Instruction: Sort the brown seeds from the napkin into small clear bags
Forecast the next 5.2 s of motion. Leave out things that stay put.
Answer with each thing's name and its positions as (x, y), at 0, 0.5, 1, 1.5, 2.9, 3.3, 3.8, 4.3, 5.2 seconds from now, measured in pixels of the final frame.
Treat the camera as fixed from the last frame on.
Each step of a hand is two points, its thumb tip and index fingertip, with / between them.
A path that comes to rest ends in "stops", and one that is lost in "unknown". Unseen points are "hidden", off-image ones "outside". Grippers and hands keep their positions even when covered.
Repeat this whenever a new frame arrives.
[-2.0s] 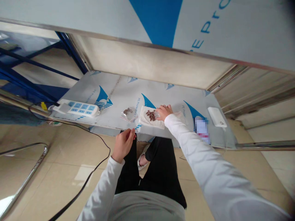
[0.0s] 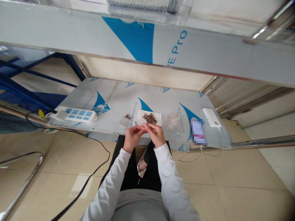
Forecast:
small clear zip bag: (143, 128) (149, 131) (150, 133) (155, 117) hidden hidden hidden hidden hidden
small clear zip bag: (125, 120) (125, 120) (125, 120) (125, 120) (143, 135) (144, 139) (151, 134) (149, 133) (150, 137)
left hand: (147, 129)/(146, 130) (144, 130)/(143, 133) (146, 131)/(145, 133) (135, 129)/(135, 132) (139, 130)/(138, 131) (147, 134)/(145, 136) (151, 133)/(150, 132) (144, 134)/(143, 136) (142, 133)/(142, 138)
right hand: (145, 124)/(142, 125) (155, 130)/(153, 129) (145, 139)/(149, 126) (153, 121)/(154, 115) (150, 132)/(148, 131) (147, 137)/(144, 138) (155, 133)/(153, 132) (155, 133)/(154, 130) (146, 143)/(148, 133)

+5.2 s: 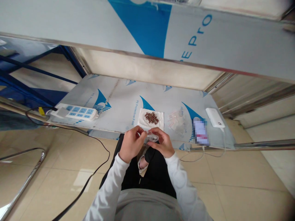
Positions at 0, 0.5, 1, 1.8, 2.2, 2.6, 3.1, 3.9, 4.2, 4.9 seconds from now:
small clear zip bag: (152, 137) (146, 136) (148, 133) (154, 122) (155, 115) (153, 115) (152, 113) (152, 115) (151, 114) (155, 113)
left hand: (144, 133)/(144, 137) (141, 129)/(140, 132) (151, 136)/(150, 137) (132, 131)/(135, 128) (133, 138)/(135, 144) (134, 141)/(135, 146) (132, 142)/(134, 146) (136, 145)/(137, 148) (134, 146)/(136, 148) (133, 146)/(135, 148)
right hand: (148, 143)/(150, 132) (140, 140)/(146, 129) (143, 137)/(147, 129) (149, 125)/(153, 121) (158, 119)/(156, 114) (155, 116)/(154, 113) (153, 111)/(153, 113) (155, 114)/(155, 115) (151, 112)/(152, 114) (158, 111)/(156, 109)

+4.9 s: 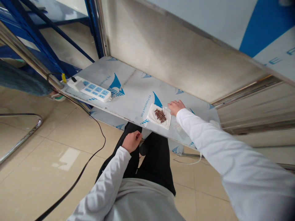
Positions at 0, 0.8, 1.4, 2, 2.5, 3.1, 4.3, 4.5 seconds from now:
small clear zip bag: (167, 110) (171, 137) (170, 138) (170, 136) (169, 133) (169, 135) (172, 138) (173, 135)
left hand: (142, 135)/(142, 138) (174, 129)/(170, 130) (168, 132)/(166, 130) (171, 129)/(167, 130) (167, 129)/(163, 130) (170, 137)/(170, 136) (171, 132)/(169, 134) (176, 131)/(176, 133)
right hand: (171, 110)/(169, 108) (181, 128)/(175, 127) (176, 129)/(172, 129) (175, 132)/(171, 132) (178, 134)/(175, 132) (171, 134)/(169, 134) (166, 142)/(172, 129) (171, 140)/(176, 128)

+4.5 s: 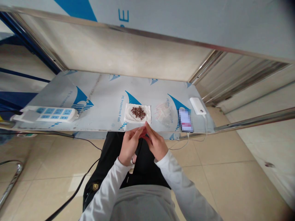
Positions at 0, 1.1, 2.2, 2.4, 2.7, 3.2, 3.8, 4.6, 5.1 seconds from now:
bunch of empty clear bags: (164, 113) (164, 113) (161, 97) (104, 94) (98, 106) (102, 107) stops
small clear zip bag: (144, 132) (179, 105) hidden hidden hidden hidden hidden hidden hidden
left hand: (143, 127)/(148, 128) (124, 128)/(129, 130) (110, 131)/(117, 132) (95, 135)/(105, 135) (85, 139)/(95, 139) (105, 115)/(100, 113) (102, 115)/(98, 113) stops
right hand: (146, 137)/(144, 124) (178, 106)/(178, 101) (155, 94)/(155, 93) (113, 99)/(111, 97) (93, 119)/(99, 105) (134, 130)/(132, 126) (136, 138)/(132, 135) (132, 137)/(128, 135) (135, 136)/(131, 134)

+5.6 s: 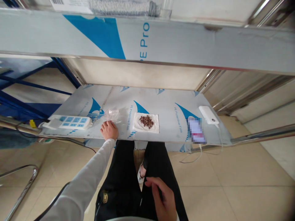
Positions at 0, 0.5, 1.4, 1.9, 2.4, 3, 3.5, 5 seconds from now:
small clear zip bag: hidden hidden hidden (125, 116) (139, 130) (144, 135) (147, 135) (131, 133)
left hand: (113, 123)/(111, 122) (113, 123)/(111, 122) (111, 122)/(111, 122) (122, 128)/(124, 125) (138, 127)/(140, 128) (143, 136)/(145, 136) (147, 136)/(146, 139) (134, 131)/(132, 127)
right hand: (152, 181)/(145, 178) (158, 189)/(151, 187) (136, 139)/(133, 136) (123, 118)/(123, 118) (144, 131)/(141, 126) (146, 134)/(144, 132) (150, 133)/(144, 131) (148, 119)/(146, 119)

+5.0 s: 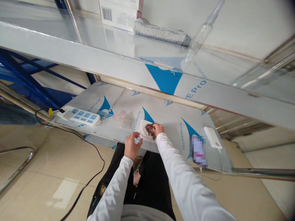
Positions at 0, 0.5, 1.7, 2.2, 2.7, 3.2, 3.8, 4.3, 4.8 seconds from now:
small clear zip bag: (137, 140) (142, 139) (146, 137) (141, 136) (141, 136) (143, 137) (148, 140) (147, 139) (144, 138)
left hand: (141, 139)/(139, 135) (145, 139)/(144, 135) (150, 137)/(149, 133) (145, 135)/(143, 131) (145, 135)/(144, 132) (147, 137)/(145, 134) (151, 140)/(151, 136) (151, 140)/(152, 136) (149, 138)/(148, 134)
right hand: (154, 128)/(151, 128) (155, 129)/(152, 127) (160, 133)/(159, 130) (154, 138)/(154, 135) (155, 137)/(154, 137) (157, 138)/(155, 138) (148, 137)/(147, 134) (148, 140)/(147, 137) (160, 135)/(160, 134)

